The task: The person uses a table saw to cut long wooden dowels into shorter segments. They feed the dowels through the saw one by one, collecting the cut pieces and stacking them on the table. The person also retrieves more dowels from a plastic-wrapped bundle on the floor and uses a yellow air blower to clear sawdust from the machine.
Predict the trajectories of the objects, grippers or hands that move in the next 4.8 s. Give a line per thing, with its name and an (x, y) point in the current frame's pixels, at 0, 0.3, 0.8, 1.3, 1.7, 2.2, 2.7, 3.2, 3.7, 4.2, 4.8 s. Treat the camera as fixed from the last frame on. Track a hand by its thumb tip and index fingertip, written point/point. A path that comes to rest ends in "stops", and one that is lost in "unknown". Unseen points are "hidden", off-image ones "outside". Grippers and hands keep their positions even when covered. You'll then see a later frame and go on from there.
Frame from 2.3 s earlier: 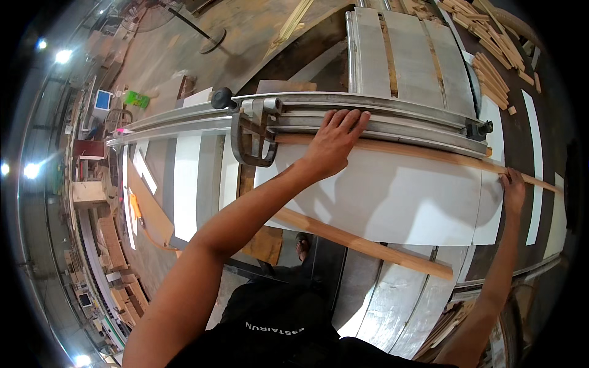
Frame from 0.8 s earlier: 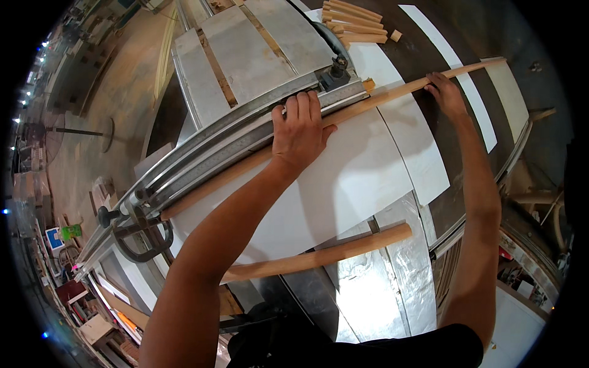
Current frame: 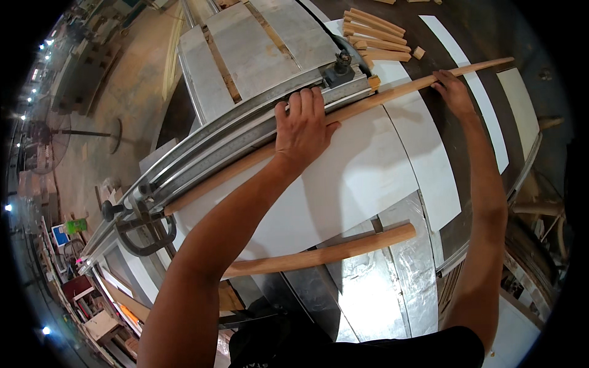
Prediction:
wooden dowel: (359, 108) (359, 107) (419, 83) (441, 77) (460, 99) (499, 105) (520, 93) (486, 123) (445, 159) (422, 310) (364, 185)
short wooden dowel: hidden hidden (270, 150) (268, 148) (271, 146) (273, 147) (269, 150) (269, 152) (289, 228) (262, 290) (262, 290)
sliding saw table with metal fence: (258, 131) (257, 129) (255, 129) (252, 124) (247, 123) (256, 127) (258, 125) (235, 131) stops
left hand: (337, 125)/(315, 91) (337, 126)/(314, 91) (336, 126)/(314, 91) (335, 122)/(312, 88) (333, 121)/(311, 86) (338, 120)/(317, 87) (339, 126)/(318, 89) (317, 160)/(319, 131) (305, 252)/(309, 235) outside (265, 251)/(255, 225)
right hand: (435, 82)/(436, 71) (435, 83)/(436, 71) (436, 83)/(436, 71) (435, 83)/(436, 71) (447, 121)/(449, 98) (499, 102)/(500, 82) (511, 87)/(510, 65) (484, 125)/(488, 92) (434, 185)/(450, 131) (416, 248)/(446, 190) (339, 209)/(352, 169)

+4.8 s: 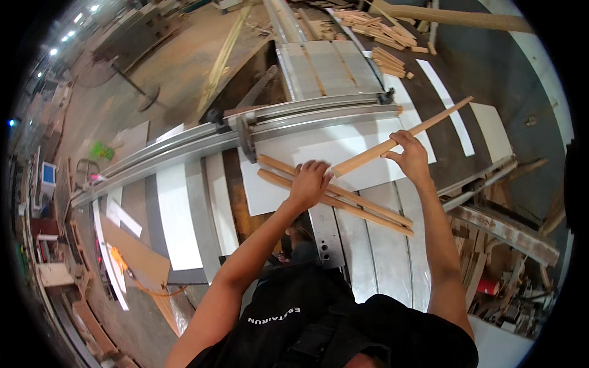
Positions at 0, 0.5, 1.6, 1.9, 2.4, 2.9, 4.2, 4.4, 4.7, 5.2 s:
wooden dowel: (400, 139) (382, 126) (356, 133) (365, 133) (381, 129) (382, 128) (381, 128) (429, 121) (437, 123) (449, 146)
bunch of short wooden dowels: (336, 197) (333, 210) (336, 217) stops
sliding saw table with metal fence: (304, 115) (304, 115) (304, 115) (307, 123) (325, 121) (324, 120) (328, 118) stops
left hand: (335, 178)/(330, 162) (322, 203)/(318, 175) (318, 136)/(325, 112) (359, 136)/(351, 109) (376, 131)/(367, 107) (374, 132)/(366, 107) stops
right hand: (384, 156)/(393, 136) (334, 152)/(337, 140) (427, 127)/(429, 118) (425, 126)/(426, 118) (424, 127)/(429, 118) (433, 125)/(439, 116) (430, 125)/(432, 117) (430, 124)/(432, 116) (433, 128)/(436, 118) (448, 149)/(450, 139)

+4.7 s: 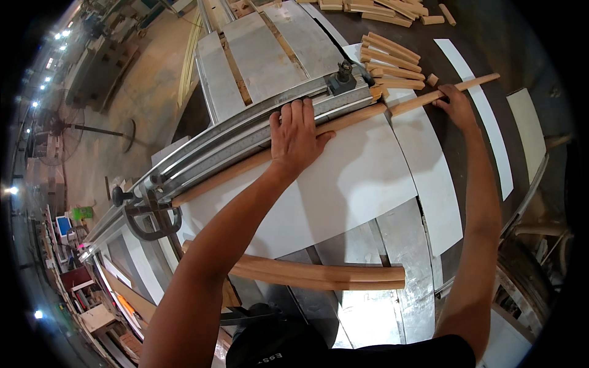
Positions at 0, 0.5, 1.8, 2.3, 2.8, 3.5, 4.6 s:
wooden dowel: (442, 93) (465, 130) (387, 145) (313, 155) (307, 146) (287, 151) (298, 135)
bunch of short wooden dowels: (296, 275) (296, 275) (296, 275) (288, 261) stops
short wooden dowel: (274, 153) (274, 152) (275, 196) (291, 250) hidden hidden hidden
sliding saw table with metal fence: (256, 134) (258, 136) (221, 150) (221, 150) (221, 150) (221, 150) (249, 133)
left hand: (330, 136)/(307, 102) (330, 133)/(307, 101) (310, 241)/(295, 185) (310, 277)/(308, 241) (264, 175)/(240, 138) (269, 166)/(243, 136) (253, 163)/(227, 140)
right hand: (438, 101)/(439, 85) (463, 136)/(465, 119) (379, 160)/(384, 136) (280, 174)/(290, 154) (338, 131)/(350, 129) (314, 135)/(322, 133) (313, 122)/(342, 121)

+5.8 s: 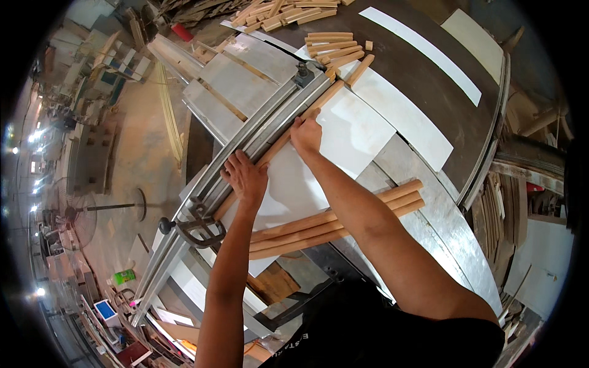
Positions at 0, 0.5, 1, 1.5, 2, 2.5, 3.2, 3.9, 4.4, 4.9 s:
wooden dowel: (279, 144) (275, 148) (279, 147) (296, 171) hidden hidden hidden hidden hidden hidden
bunch of short wooden dowels: (322, 226) (322, 226) (322, 226) (322, 226) (366, 241) (430, 287) (466, 332) (463, 334) (462, 334) (459, 338)
sliding saw table with metal fence: (253, 140) (244, 151) (240, 149) (254, 146) stops
left hand: (265, 165)/(240, 153) (269, 159)/(248, 152) (271, 159)/(248, 149) (307, 201)/(285, 173) (361, 260)/(359, 236) (431, 298)/(437, 279) (458, 343)/(468, 331) (446, 343)/(459, 331) (450, 330)/(464, 320) (449, 335)/(460, 324)
right hand: (297, 119)/(320, 111) (304, 113)/(319, 112) (306, 114)/(316, 114) (347, 155)/(365, 150) (386, 308)/(392, 301) (397, 343)/(403, 336) (432, 363)/(429, 360) (416, 357)/(416, 354) (423, 355)/(416, 351) outside/(405, 356)

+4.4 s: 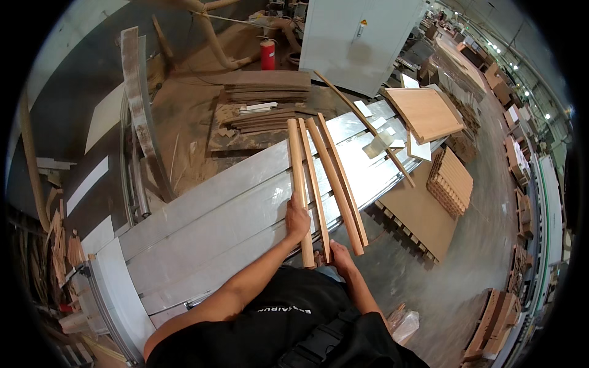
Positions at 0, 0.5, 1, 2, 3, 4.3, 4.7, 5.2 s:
bunch of short wooden dowels: (320, 189) (330, 190) (332, 187) (337, 184) (359, 192) hidden (451, 204) (451, 204)
left hand: (303, 209)/(294, 192) (313, 208)/(305, 194) (331, 199)/(320, 184) (331, 189)/(317, 172) (356, 196)/(352, 183) (386, 305)/(380, 301) (427, 320)/(423, 315) (414, 330)/(412, 325)
right hand: (332, 240)/(324, 248) (354, 253)/(336, 256) (380, 243)/(369, 242) (382, 230)/(374, 227) (352, 321)/(344, 321) (331, 363)/(324, 360) outside outside

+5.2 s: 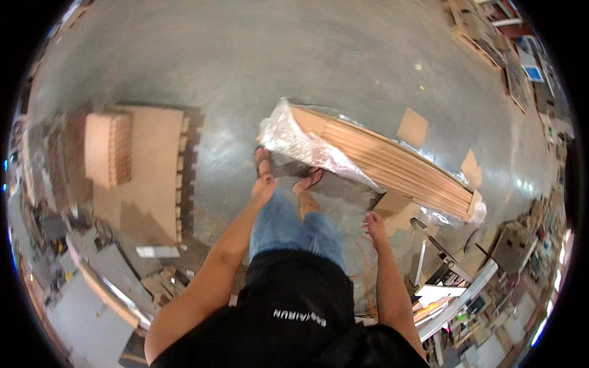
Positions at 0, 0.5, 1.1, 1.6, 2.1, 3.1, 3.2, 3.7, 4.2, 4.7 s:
long wooden dowel: hidden hidden (342, 125) (362, 125) (335, 182) (400, 241) (396, 263) (347, 310) (317, 343) (338, 356)
left hand: (279, 180)/(273, 178) (307, 130)/(305, 118) (309, 121)/(304, 114) (305, 120)/(302, 116) (171, 161)/(174, 168) (224, 121)/(224, 121) (289, 195)/(293, 184) (296, 245)/(297, 227) (318, 328)/(325, 328) (371, 336)/(371, 334)
right hand: (367, 216)/(365, 217) (340, 140)/(346, 137) (345, 132)/(353, 131) (362, 130)/(369, 128) (308, 187)/(311, 180) (371, 231)/(380, 229) (372, 254)/(381, 253) (352, 366)/(362, 362) (315, 358)/(317, 354) outside

